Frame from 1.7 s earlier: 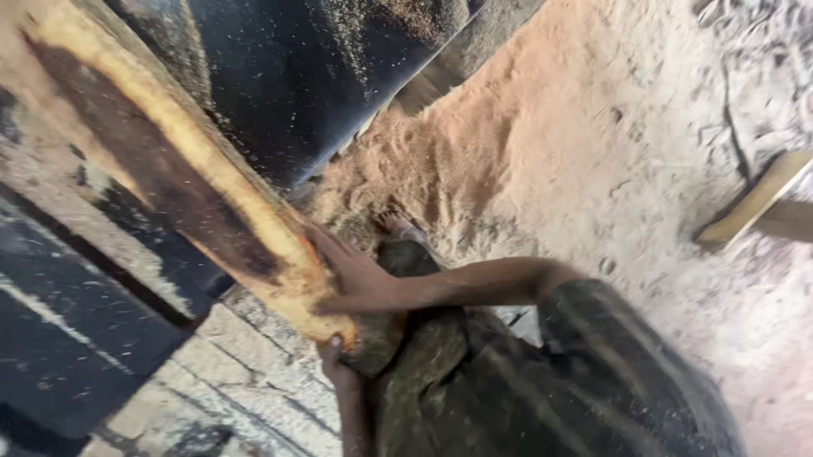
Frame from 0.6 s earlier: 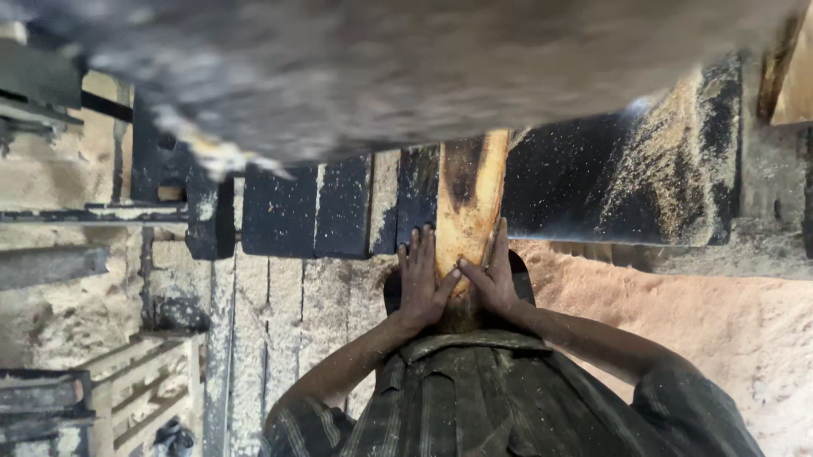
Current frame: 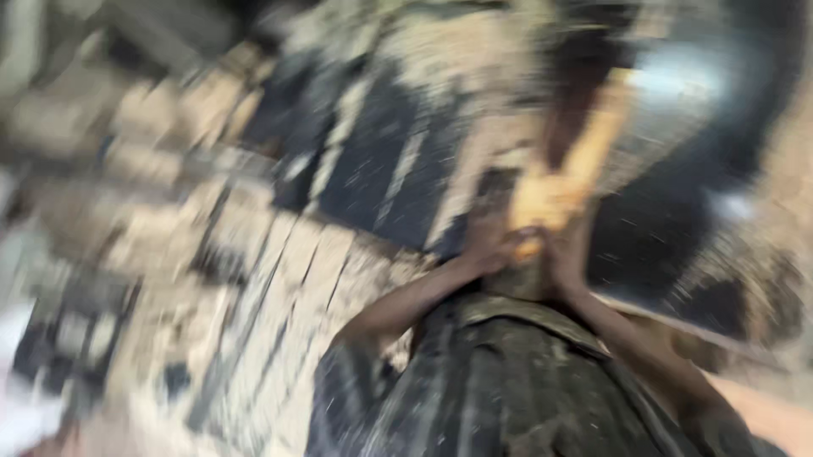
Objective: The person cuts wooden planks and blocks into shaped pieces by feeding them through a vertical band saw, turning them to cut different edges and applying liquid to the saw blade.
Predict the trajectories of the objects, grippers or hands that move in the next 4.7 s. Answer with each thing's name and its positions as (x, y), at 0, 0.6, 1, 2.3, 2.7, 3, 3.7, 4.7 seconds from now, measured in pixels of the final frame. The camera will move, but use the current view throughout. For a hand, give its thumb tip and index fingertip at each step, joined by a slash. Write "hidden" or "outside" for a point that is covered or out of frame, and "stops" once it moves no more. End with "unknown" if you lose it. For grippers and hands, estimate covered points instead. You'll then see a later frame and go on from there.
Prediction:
yellow log with dark streak: (578, 133) (564, 135) (576, 124) (618, 63) (608, 68) (616, 53) (771, 247) (771, 247)
pale curved log: hidden hidden hidden outside outside outside (787, 194) (527, 329)
left hand: (534, 230)/(518, 212) (563, 191)/(543, 138) (543, 210)/(529, 168) (542, 207)/(528, 176) (553, 172)/(543, 142) (564, 136)/(550, 118) (623, 239)/(615, 209) outside/(486, 423)
right hand: (538, 224)/(547, 208) (567, 144)/(625, 114) (590, 151)/(614, 129) (590, 162)/(608, 146) (596, 125)/(614, 111) (623, 94)/(646, 81) (680, 197)/(752, 171) (498, 408)/(547, 361)

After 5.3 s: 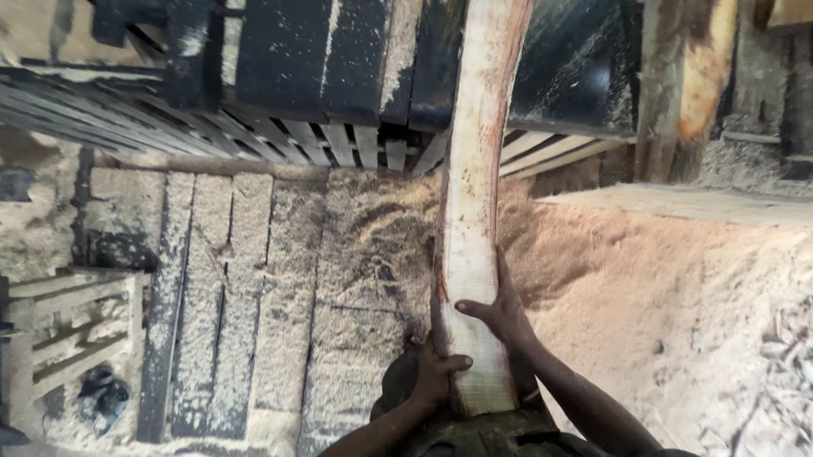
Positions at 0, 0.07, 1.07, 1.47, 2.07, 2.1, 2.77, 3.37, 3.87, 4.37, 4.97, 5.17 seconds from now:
yellow log with dark streak: (689, 76) (689, 76) (689, 76) (689, 76) (689, 76) (689, 76) (689, 76) (685, 24) (623, 70) (504, 221) (487, 166) (489, 154)
pale curved log: (475, 184) (473, 177) (478, 86) (483, 55) (496, 9) (495, 10) (491, 10) outside hidden hidden (690, 27) (690, 27)
left hand: (466, 359)/(459, 326) (464, 356)/(457, 324) (462, 287)/(459, 263) (461, 254)/(459, 231) (466, 180)/(465, 169) (467, 178)/(466, 167) (480, 209)/(442, 156) (480, 98)/(452, 30) (549, 224)/(524, 196) (459, 421)/(451, 356) (453, 373)/(442, 317) (454, 363)/(443, 309)
right hand: (456, 304)/(502, 245) (455, 301)/(500, 243) (453, 226)/(496, 171) (454, 196)/(497, 142) (463, 120)/(506, 66) (464, 119)/(505, 64) (470, 168)/(499, 138) (572, 63)/(630, 8) (557, 140)/(636, 110) (485, 336)/(495, 289) (475, 274)/(478, 247) (475, 265)/(474, 245)

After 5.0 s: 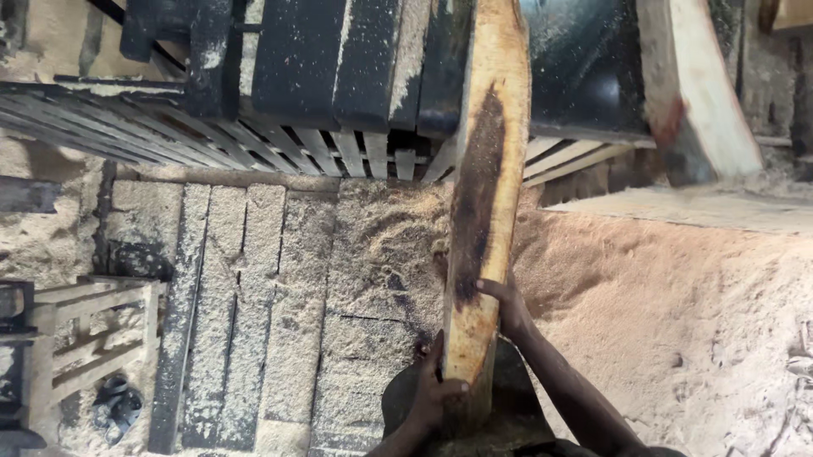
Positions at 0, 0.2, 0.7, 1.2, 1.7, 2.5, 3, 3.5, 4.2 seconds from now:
yellow log with dark streak: (489, 184) (488, 166) (488, 122) (494, 72) (496, 24) (494, 6) outside outside (626, 4)
pale curved log: (689, 76) (689, 76) (689, 76) (689, 76) (689, 76) (689, 76) (689, 76) (689, 76) outside
left hand: (462, 389)/(450, 333) (462, 379)/(450, 325) (462, 328)/(454, 280) (469, 276)/(462, 233) (471, 240)/(464, 207) (457, 248)/(437, 191) (460, 208)/(439, 148) (464, 142)/(441, 76) (529, 96)/(491, 45)
right hand: (481, 289)/(483, 263) (481, 280)/(479, 261) (482, 235)/(483, 221) (489, 173)/(497, 166) (491, 129)/(496, 115) (459, 223)/(493, 187) (465, 185)/(496, 147) (476, 108)/(498, 78) (608, 49)/outside

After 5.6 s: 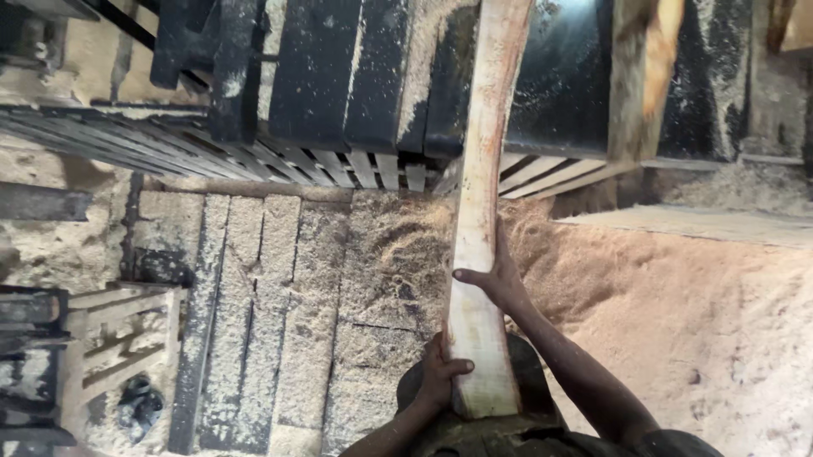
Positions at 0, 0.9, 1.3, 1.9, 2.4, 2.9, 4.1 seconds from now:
yellow log with dark streak: (645, 63) (645, 63) (645, 63) (645, 63) (645, 63) (645, 63) (493, 259)
pale curved log: (480, 184) (483, 89) (485, 54) (476, 56) (487, 42) outside hidden
left hand: (467, 365)/(464, 333) (470, 265)/(463, 241) (464, 205)/(462, 192) (473, 248)/(439, 207) (477, 204)/(455, 165) (489, 126)/(466, 71) (471, 439)/(457, 371)
right hand: (453, 274)/(502, 215) (455, 181)/(503, 127) (459, 174)/(497, 116) (468, 223)/(500, 187) (479, 178)/(510, 144) (498, 92)/(529, 54) (459, 359)/(498, 318)

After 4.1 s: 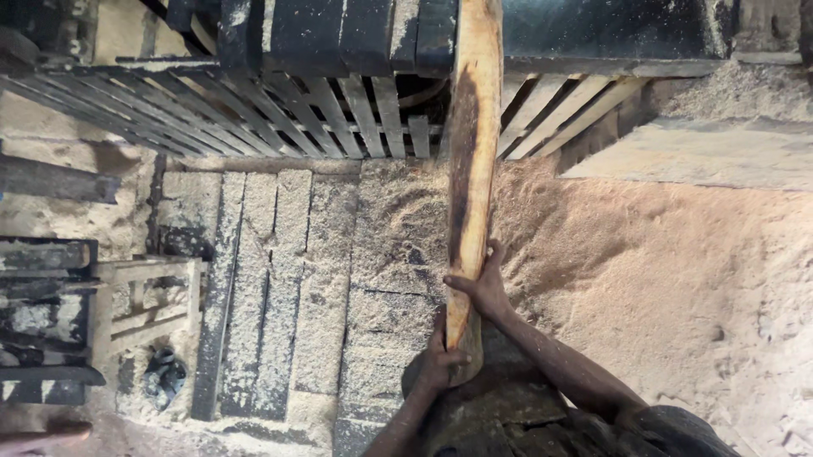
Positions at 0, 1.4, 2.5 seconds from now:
yellow log with dark streak: (474, 165) outside outside
left hand: (465, 362)/(450, 305) (454, 232)/(442, 192) (459, 162)/(426, 108)
right hand: (449, 280)/(486, 241) (432, 151)/(474, 128) (429, 100)/(473, 58)

